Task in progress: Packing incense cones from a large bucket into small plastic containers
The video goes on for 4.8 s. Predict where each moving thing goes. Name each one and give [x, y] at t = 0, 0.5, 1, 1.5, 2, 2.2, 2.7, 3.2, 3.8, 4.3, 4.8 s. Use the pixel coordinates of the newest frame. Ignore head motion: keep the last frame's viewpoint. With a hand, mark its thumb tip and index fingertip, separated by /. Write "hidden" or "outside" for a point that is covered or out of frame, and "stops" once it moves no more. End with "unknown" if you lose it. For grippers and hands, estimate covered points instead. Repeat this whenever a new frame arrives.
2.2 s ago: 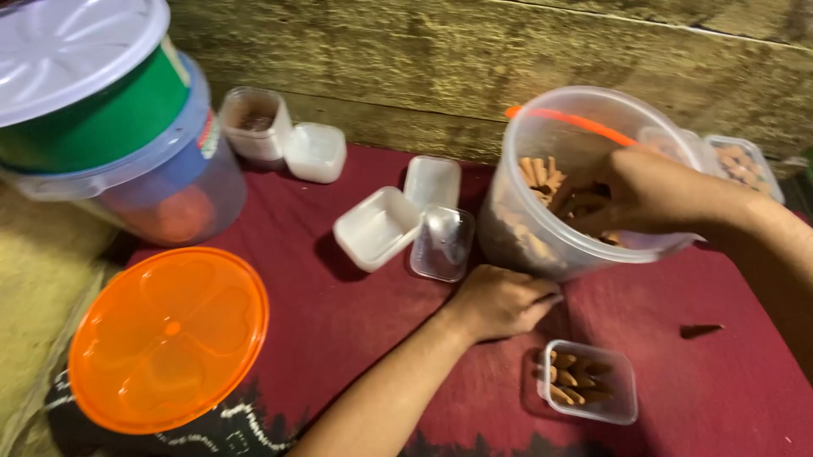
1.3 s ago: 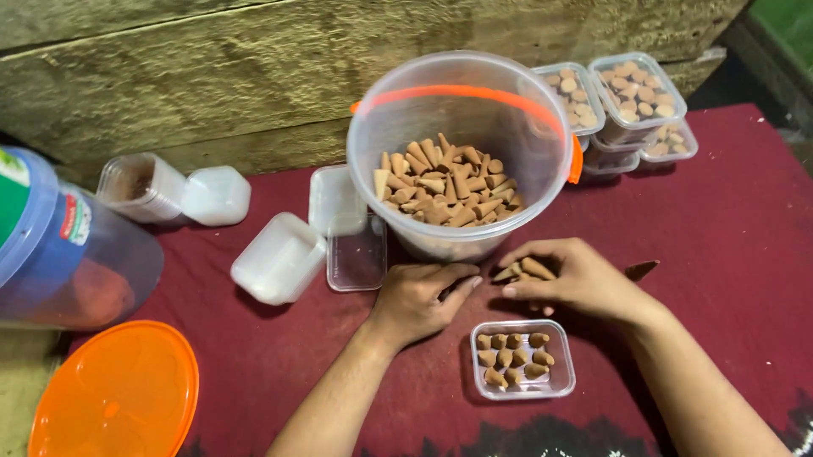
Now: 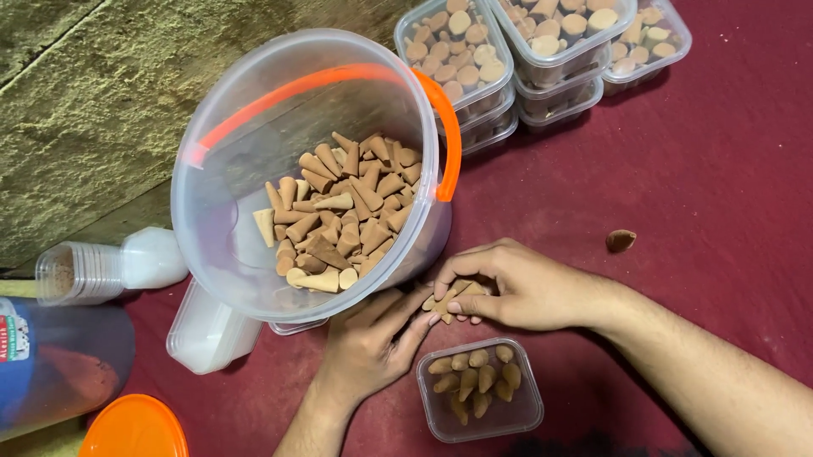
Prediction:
pale incense cone: hidden [411, 304] [416, 326] [424, 328] [402, 321] [404, 309] [416, 307] stops
brown incense cone: hidden hidden [447, 309] [447, 309] [447, 309] [447, 309] [447, 309] [398, 343] [425, 379] [440, 393] [438, 390]
brown incense cone: hidden [449, 295] [443, 298] [437, 278] [449, 279] [449, 274] [441, 293] [433, 312] [440, 283] [457, 285] [464, 378]
left hand: [434, 308]/[432, 285] [444, 323]/[425, 303] [432, 336]/[409, 310] [417, 339]/[406, 322] [382, 333]/[379, 323] [397, 310]/[398, 309] [406, 341]/[384, 318] [399, 350]/[397, 345] [425, 394]/[418, 379] [441, 405]/[437, 392] [437, 403]/[436, 396]
right hand: [446, 309]/[436, 303] [445, 305]/[438, 296] [445, 298]/[436, 295] [452, 271]/[443, 264] [452, 273]/[447, 267] [451, 266]/[448, 263] [452, 289]/[461, 270] [450, 333]/[433, 321] [454, 293]/[448, 282] [457, 295]/[451, 283] [469, 387]/[461, 380]

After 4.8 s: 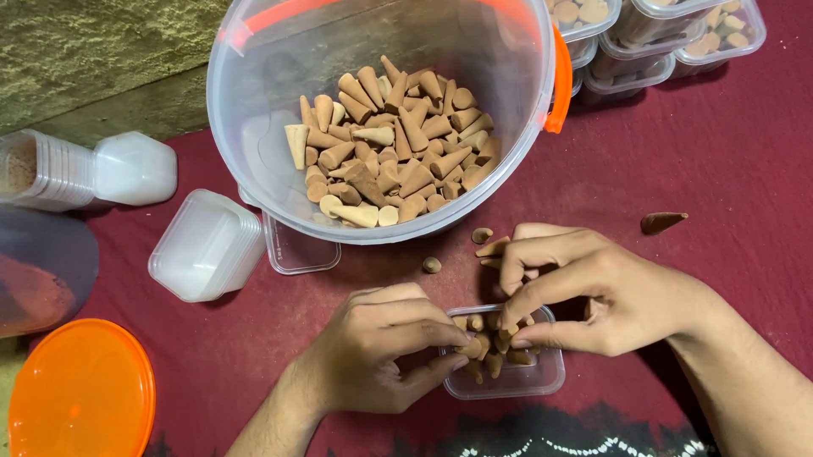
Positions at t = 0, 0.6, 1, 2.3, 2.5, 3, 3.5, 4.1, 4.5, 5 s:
brown incense cone: [470, 345] [467, 344] [464, 340] [454, 299] [456, 307] [499, 359] [496, 351] [490, 351] [483, 354] [484, 356]
brown incense cone: [507, 334] [516, 330] hidden [515, 242] [519, 228] [518, 227] [519, 228] [510, 217] stops
long brown incense cone: hidden hidden hidden [517, 362] [517, 362] [517, 362] [517, 362] [517, 362] [512, 358] [546, 308]
left hand: [472, 357]/[474, 349] [463, 348]/[467, 346] [460, 344]/[463, 344] [431, 301]/[448, 299] [434, 307]/[449, 305] [485, 371]/[502, 369] [477, 359]/[492, 361] [470, 363]/[473, 361] [450, 342]/[466, 346] [461, 349]/[472, 329]
right hand: [514, 344]/[502, 336] [519, 355]/[509, 339] [492, 374]/[497, 362] [523, 215]/[527, 219] [520, 202]/[524, 205] [514, 210]/[516, 208] [513, 214]/[516, 210] [567, 384]/[556, 383] [529, 376]/[520, 372] [581, 297]/[580, 287]

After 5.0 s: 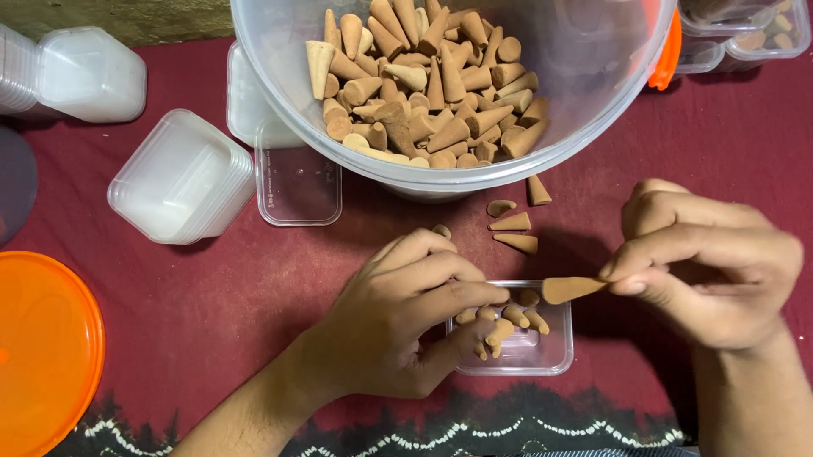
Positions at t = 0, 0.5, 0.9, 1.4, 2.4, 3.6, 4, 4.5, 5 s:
brown incense cone: [500, 333] [500, 333] [494, 338] [524, 354] [534, 327] [502, 329] [516, 337] stops
long brown incense cone: [572, 289] [458, 259] [455, 252] [459, 255] [418, 219] [425, 224] [426, 226] [475, 290] [511, 331]
left hand: [496, 323]/[502, 304] [456, 267]/[473, 250] [459, 265]/[459, 240] [460, 265]/[460, 243] [430, 235]/[415, 215] [436, 238]/[424, 230] [436, 239]/[427, 229] [488, 310]/[480, 275] [509, 353]/[490, 309]
right hand: [615, 281]/[612, 271] [530, 354]/[534, 307] [500, 361]/[519, 334] [526, 373]/[520, 355] [543, 342]/[528, 332] [527, 349]/[500, 333] [552, 353]/[550, 352] [530, 333]/[526, 290] [542, 345]/[551, 330]

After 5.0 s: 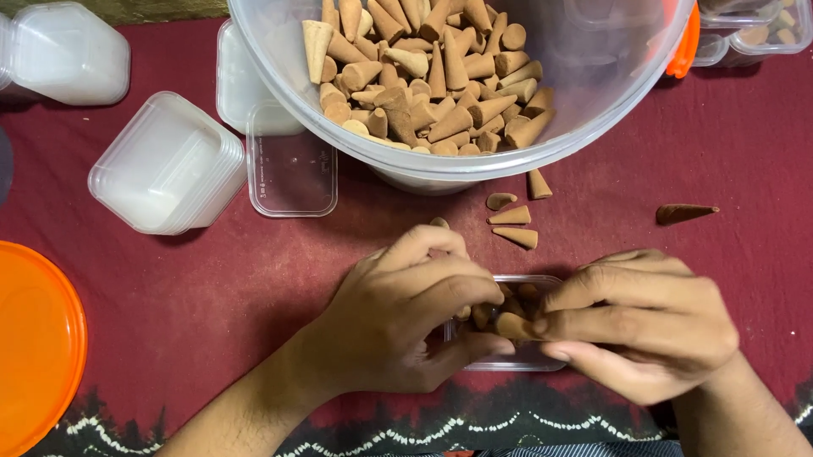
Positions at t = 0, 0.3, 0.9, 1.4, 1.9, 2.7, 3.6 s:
long brown incense cone: [514, 328] [513, 340] [507, 334] [570, 191] [582, 191] [602, 189] [602, 189]
brown incense cone: [511, 216] [511, 216] [511, 216] [511, 216] [511, 216] [523, 238] [529, 229]
left hand: [511, 350]/[490, 305] [493, 326]/[479, 307] [487, 311]/[477, 300] [417, 221]/[436, 204] [442, 238]/[453, 217] [436, 234]/[448, 215] [435, 233]/[444, 218]
right hand: [543, 342]/[552, 327] [541, 352]/[539, 345] [526, 348]/[537, 339] [580, 180]/[590, 184] [527, 238]/[527, 209] [532, 258]/[510, 231] [549, 244]/[546, 222]

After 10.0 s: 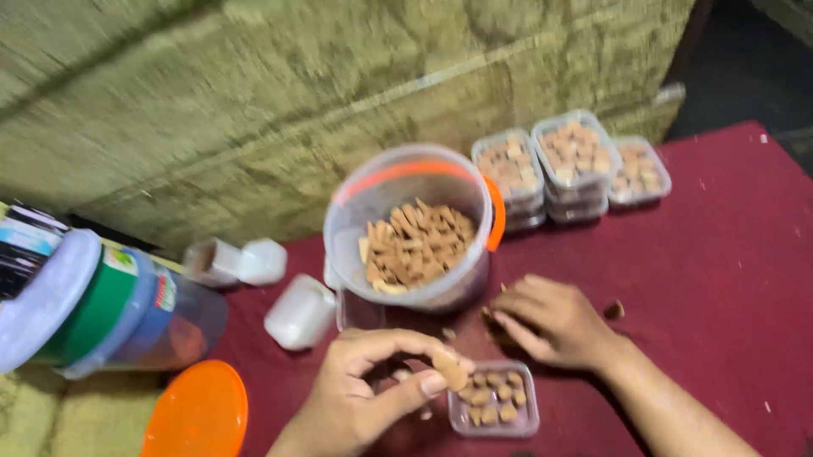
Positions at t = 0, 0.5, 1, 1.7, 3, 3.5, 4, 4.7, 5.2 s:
brown incense cone: hidden [504, 316] [504, 316] [504, 316] [493, 319] [500, 387] [480, 391] stops
tan incense cone: [450, 371] [481, 360] [490, 397] hidden [504, 401] hidden hidden hidden hidden
left hand: [446, 371]/[455, 360] [486, 363]/[480, 352] [457, 363]/[457, 357] [464, 380]/[463, 380] [442, 334]/[448, 323] [444, 339]/[452, 336] [449, 341]/[454, 336] [456, 373]/[463, 366] [461, 412]/[482, 387]
right hand: [499, 314]/[496, 308] [489, 362]/[493, 354] [490, 392]/[487, 399] [490, 404]/[510, 406] [497, 326]/[492, 317] [508, 399]/[506, 379] [487, 405]/[499, 409] [512, 306]/[515, 299] [509, 315]/[500, 298]

